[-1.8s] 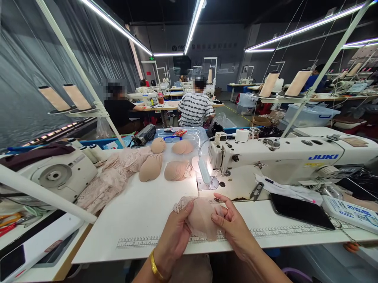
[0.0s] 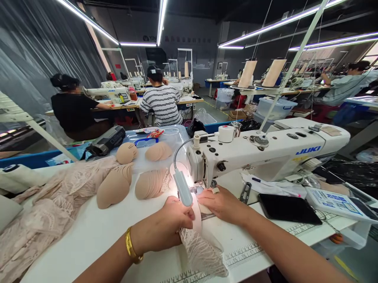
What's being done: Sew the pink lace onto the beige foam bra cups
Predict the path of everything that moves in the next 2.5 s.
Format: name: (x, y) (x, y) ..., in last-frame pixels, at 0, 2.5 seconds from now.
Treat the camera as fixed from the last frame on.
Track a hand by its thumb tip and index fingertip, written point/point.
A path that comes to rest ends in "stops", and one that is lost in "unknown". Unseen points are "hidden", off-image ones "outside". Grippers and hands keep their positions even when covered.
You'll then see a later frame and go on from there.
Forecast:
beige bra cup covered with pink lace: (196, 240) (201, 207)
left hand: (190, 236)/(185, 245) (195, 201)/(186, 204)
right hand: (208, 200)/(200, 207) (211, 196)/(206, 197)

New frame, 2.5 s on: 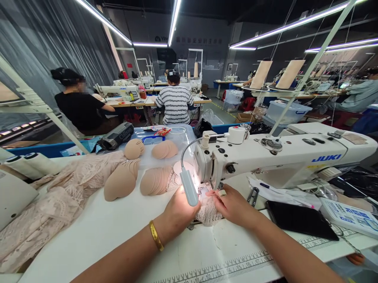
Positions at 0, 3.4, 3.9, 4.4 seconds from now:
beige bra cup covered with pink lace: (206, 208) (203, 202) (204, 202) (201, 199)
right hand: (216, 198)/(210, 198) (219, 193)/(215, 197) (220, 194)/(214, 197) (219, 208)/(213, 216)

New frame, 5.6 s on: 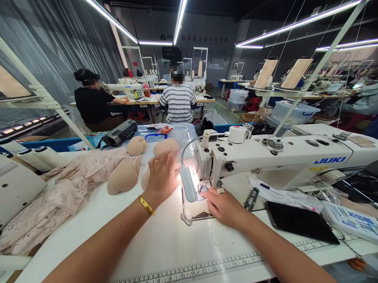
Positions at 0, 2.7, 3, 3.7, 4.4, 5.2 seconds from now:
pink lace piece: hidden hidden hidden hidden (146, 281) (170, 276)
dark metal thread snips: (251, 199) (251, 199) (251, 199) (239, 199) (236, 195) (232, 189)
left hand: (176, 168)/(180, 160) (82, 191)/(80, 186) (83, 181)/(75, 174) unknown

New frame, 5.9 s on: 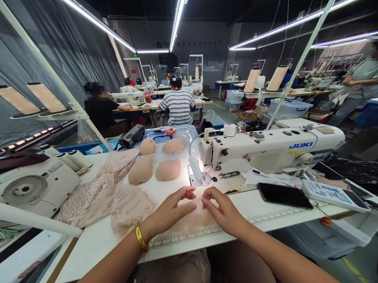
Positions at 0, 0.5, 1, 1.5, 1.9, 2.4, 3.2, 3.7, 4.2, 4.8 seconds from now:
pink lace piece: (192, 220) (183, 214) (187, 212) (204, 214) (177, 186) (183, 184) (179, 184) (185, 177) (186, 178) (194, 188)
beige foam bra cup: hidden (170, 170) (151, 170) (190, 220) (180, 184) (196, 186) (198, 187) (196, 180) (196, 180) (195, 188)
left hand: (194, 203)/(193, 196) (170, 177)/(171, 168) (157, 166)/(157, 167) (190, 209)/(189, 199) (167, 188)/(172, 185) (192, 189)/(195, 196) (198, 188)/(197, 195) (201, 182)/(204, 184) unknown
right hand: (204, 199)/(205, 203) (195, 197)/(199, 199) (198, 189)/(199, 193) (195, 201)/(197, 201) (204, 190)/(198, 192) (209, 186)/(203, 192) (212, 186)/(205, 189) (215, 186)/(208, 186) (215, 185)/(210, 188) (202, 186)/(202, 183)

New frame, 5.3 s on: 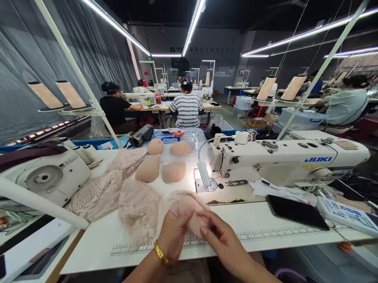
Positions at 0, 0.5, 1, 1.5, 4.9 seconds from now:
pink lace piece: (184, 211) (195, 211) (197, 207) (199, 207) (212, 195)
beige foam bra cup: (190, 215) (201, 213) (204, 209) (206, 209) (209, 192)
left hand: (195, 206)/(193, 198) (194, 202)/(197, 194) (196, 195)/(200, 193) (203, 191)/(204, 192) unknown
right hand: (201, 226)/(196, 212) (214, 216)/(214, 194) (214, 211)/(215, 194) (214, 212)/(214, 194) (224, 183)/(220, 187)

